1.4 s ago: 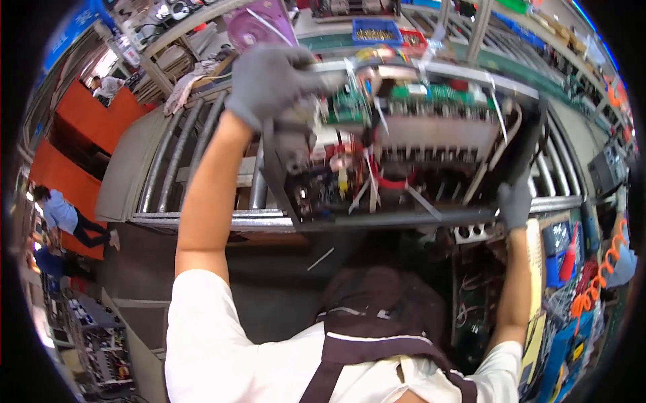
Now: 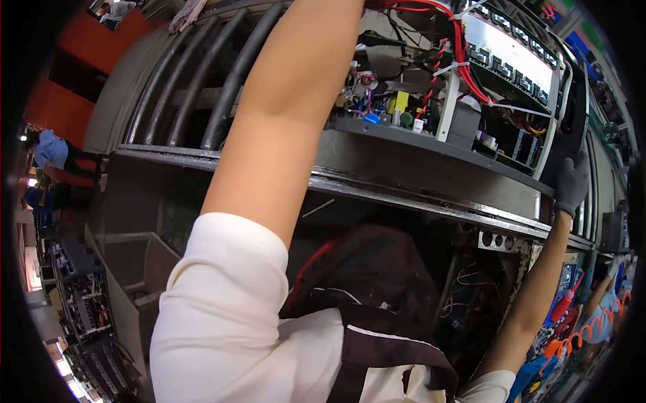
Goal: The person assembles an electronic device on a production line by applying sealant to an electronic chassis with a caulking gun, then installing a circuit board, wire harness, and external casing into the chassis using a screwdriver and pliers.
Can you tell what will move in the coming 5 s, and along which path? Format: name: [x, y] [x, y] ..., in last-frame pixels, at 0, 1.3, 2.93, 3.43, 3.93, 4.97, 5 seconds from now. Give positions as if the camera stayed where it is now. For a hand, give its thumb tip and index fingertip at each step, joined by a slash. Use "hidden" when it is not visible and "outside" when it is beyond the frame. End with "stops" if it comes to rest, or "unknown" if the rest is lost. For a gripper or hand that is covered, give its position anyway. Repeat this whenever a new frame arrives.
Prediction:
open black electronic chassis with circuit boards: [459, 86] [454, 84] [433, 90] [451, 79] [458, 77] [490, 80] [490, 77]

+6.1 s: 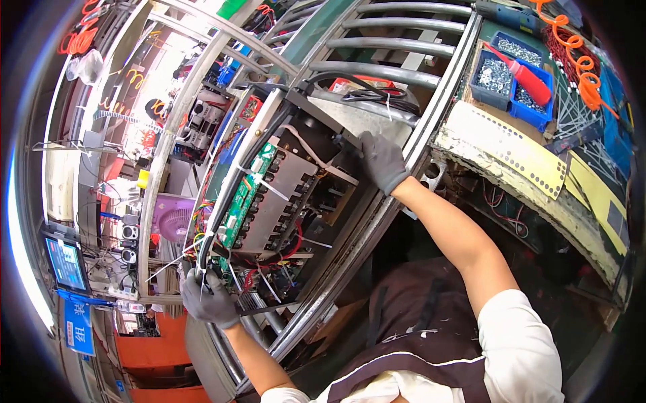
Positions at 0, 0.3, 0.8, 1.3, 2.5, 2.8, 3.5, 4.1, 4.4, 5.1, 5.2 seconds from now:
open black electronic chassis with circuit boards: [278, 201] [286, 216] [299, 208] [299, 208] [279, 217] [279, 219] [257, 247] [249, 273] [250, 276] [242, 280] [241, 280]
black-handled pliers: hidden hidden hidden hidden [335, 196] [316, 183] [286, 173] [290, 302] [301, 303] [298, 224] [308, 244]
left hand: [208, 270]/[194, 270] [216, 263]/[201, 257] [288, 201]/[281, 189] [267, 229]/[258, 217] [356, 148]/[306, 139] [355, 151]/[308, 144] [326, 228]/[278, 219] [313, 248]/[297, 225] [304, 245]/[284, 233] [294, 272]/[242, 251] [296, 277]/[240, 244]
right hand: [367, 143]/[367, 141] [370, 173]/[367, 167] [624, 234]/[628, 226] unknown

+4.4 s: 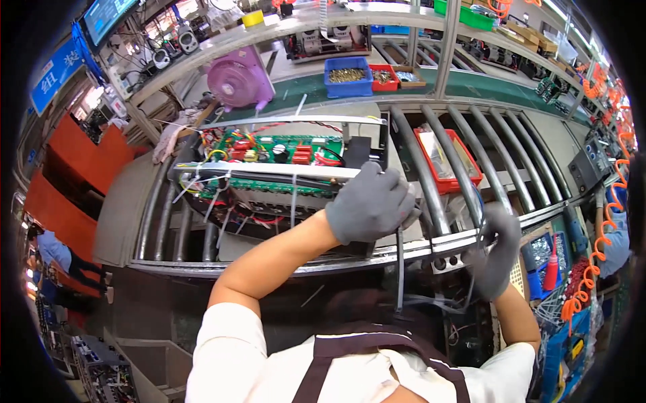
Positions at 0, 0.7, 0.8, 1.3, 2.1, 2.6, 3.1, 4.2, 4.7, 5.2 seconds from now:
open black electronic chassis with circuit boards: [285, 181] [276, 177] [275, 176] [271, 176] [270, 180] [262, 176] [270, 172] [298, 173] [302, 165] [309, 170]
black-handled pliers: [400, 257] [385, 188] [375, 209] [364, 265] [383, 160] [359, 171] [365, 208] hidden hidden hidden
left hand: [406, 211]/[408, 190] [382, 224]/[371, 167] [373, 228]/[381, 162] [381, 214]/[380, 189] [381, 215]/[369, 178] [375, 233]/[365, 164] [379, 235]/[363, 159] [185, 208]/[168, 200] [215, 150]/[214, 147] [274, 101]/[272, 100]
right hand: [467, 240]/[463, 236] [389, 160]/[386, 177] [380, 198]/[379, 222] [402, 253]/[393, 261] [378, 112]/[374, 115] [359, 107]/[361, 111] [357, 227]/[350, 224] [544, 348]/[548, 349] [428, 164]/[428, 145] [385, 188]/[398, 184]

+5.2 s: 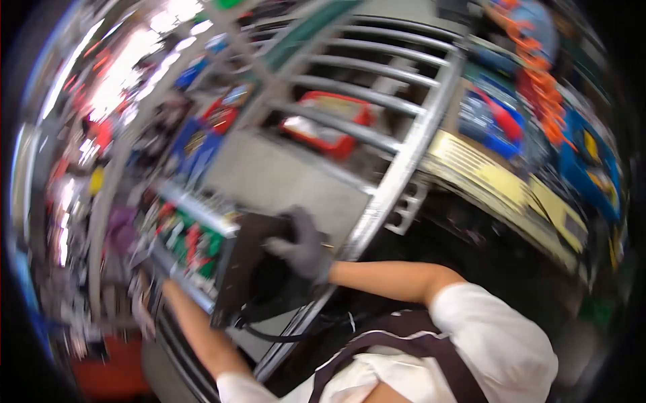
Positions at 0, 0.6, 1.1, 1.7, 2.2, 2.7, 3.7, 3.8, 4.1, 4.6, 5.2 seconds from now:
open black electronic chassis with circuit boards: [227, 257] [263, 180] [251, 180] [251, 180] [251, 180] [251, 180] [251, 180] [251, 180] [251, 180] [249, 190] [249, 191]
long white strip of labels: [96, 170] [96, 170] [73, 149] [31, 217] [30, 202] [31, 197] [91, 134] [72, 142] [71, 241] stops
small label sticker: hidden hidden hidden hidden hidden hidden [135, 159] [143, 176] [187, 196] [299, 221] [267, 216]
left hand: [156, 236]/[155, 236] [132, 158]/[134, 155] [139, 123]/[140, 120] [112, 136]/[115, 132] [112, 131]/[114, 132] [97, 132]/[100, 139] [128, 152]/[124, 156] [132, 160]/[126, 158] [203, 216]/[195, 197] [268, 245]/[244, 220] [262, 248]/[249, 230]
right hand: [268, 240]/[278, 219] [356, 185]/[358, 172] [365, 85]/[344, 107] [118, 139]/[113, 132] [113, 134]/[107, 129] [102, 135]/[98, 134] [140, 150]/[129, 143] [149, 170]/[134, 153] [199, 193]/[156, 126] [306, 220]/[308, 194] [273, 213]/[290, 196]

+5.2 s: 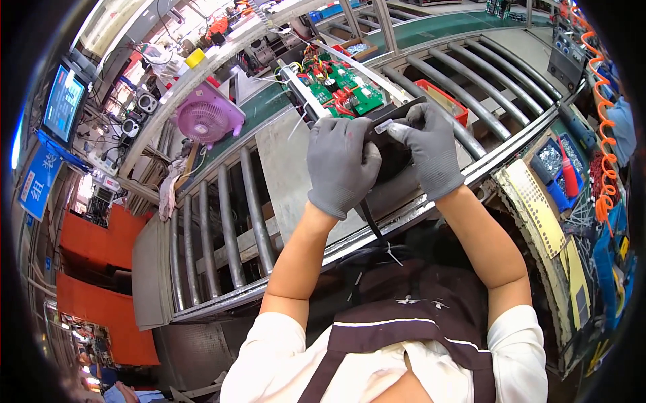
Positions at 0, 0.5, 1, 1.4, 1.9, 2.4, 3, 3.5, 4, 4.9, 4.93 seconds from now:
open black electronic chassis with circuit boards: [353, 121] [353, 116] [353, 113] [354, 113] [355, 114] [355, 115] [356, 115] [354, 114] [351, 118] [340, 138] [341, 137]
small label sticker: [384, 126] [378, 125] [378, 127] [377, 128] [380, 137] [379, 136] [377, 137] [375, 139] [380, 141] [381, 134] [381, 134]
left hand: [369, 145]/[370, 125] [376, 138]/[369, 125] [373, 127]/[366, 126] [368, 130]/[366, 125] [364, 140]/[365, 126] [363, 145]/[365, 126] [369, 143]/[366, 127] [368, 145]/[363, 131] [361, 146]/[359, 129] [332, 169]/[345, 117] [335, 169]/[347, 119]
right hand: [390, 126]/[409, 121] [392, 125]/[407, 117] [387, 121]/[402, 123] [389, 123]/[404, 122] [388, 135]/[405, 134] [388, 134]/[404, 133] [387, 134]/[404, 132] [383, 135]/[399, 134] [385, 136]/[401, 129] [559, 233]/[564, 226] [561, 240]/[566, 234]

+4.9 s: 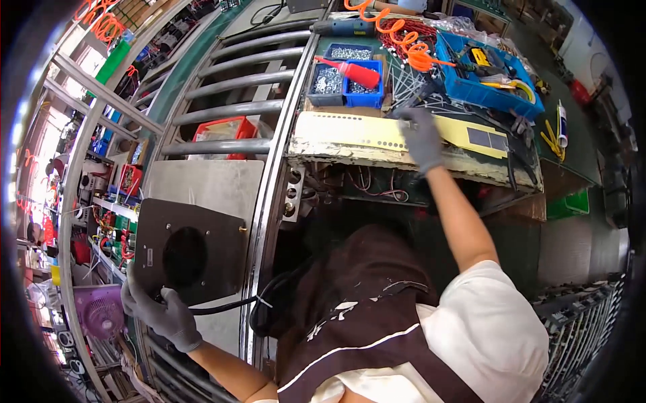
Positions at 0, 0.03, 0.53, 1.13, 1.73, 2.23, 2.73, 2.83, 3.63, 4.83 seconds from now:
open black electronic chassis with circuit boards: [172, 247] [171, 245] [152, 252] [137, 254] stops
metal tweezers: hidden hidden hidden [176, 248] [169, 217] [170, 214] [175, 212] [175, 211] [174, 216] [172, 215]
left hand: [163, 298]/[130, 263] [164, 298]/[131, 263] [161, 266]/[139, 251] [164, 259]/[145, 258] [160, 255]/[146, 254] [166, 264]/[144, 255] [164, 266]/[146, 256] stops
right hand: [401, 124]/[400, 114] [410, 126]/[410, 116] [359, 149]/[352, 139] [187, 253]/[188, 250] [169, 237]/[177, 243] [166, 237]/[171, 239] [169, 236]/[173, 239] [169, 236]/[172, 239] [168, 239]/[171, 241] [166, 241]/[169, 242]

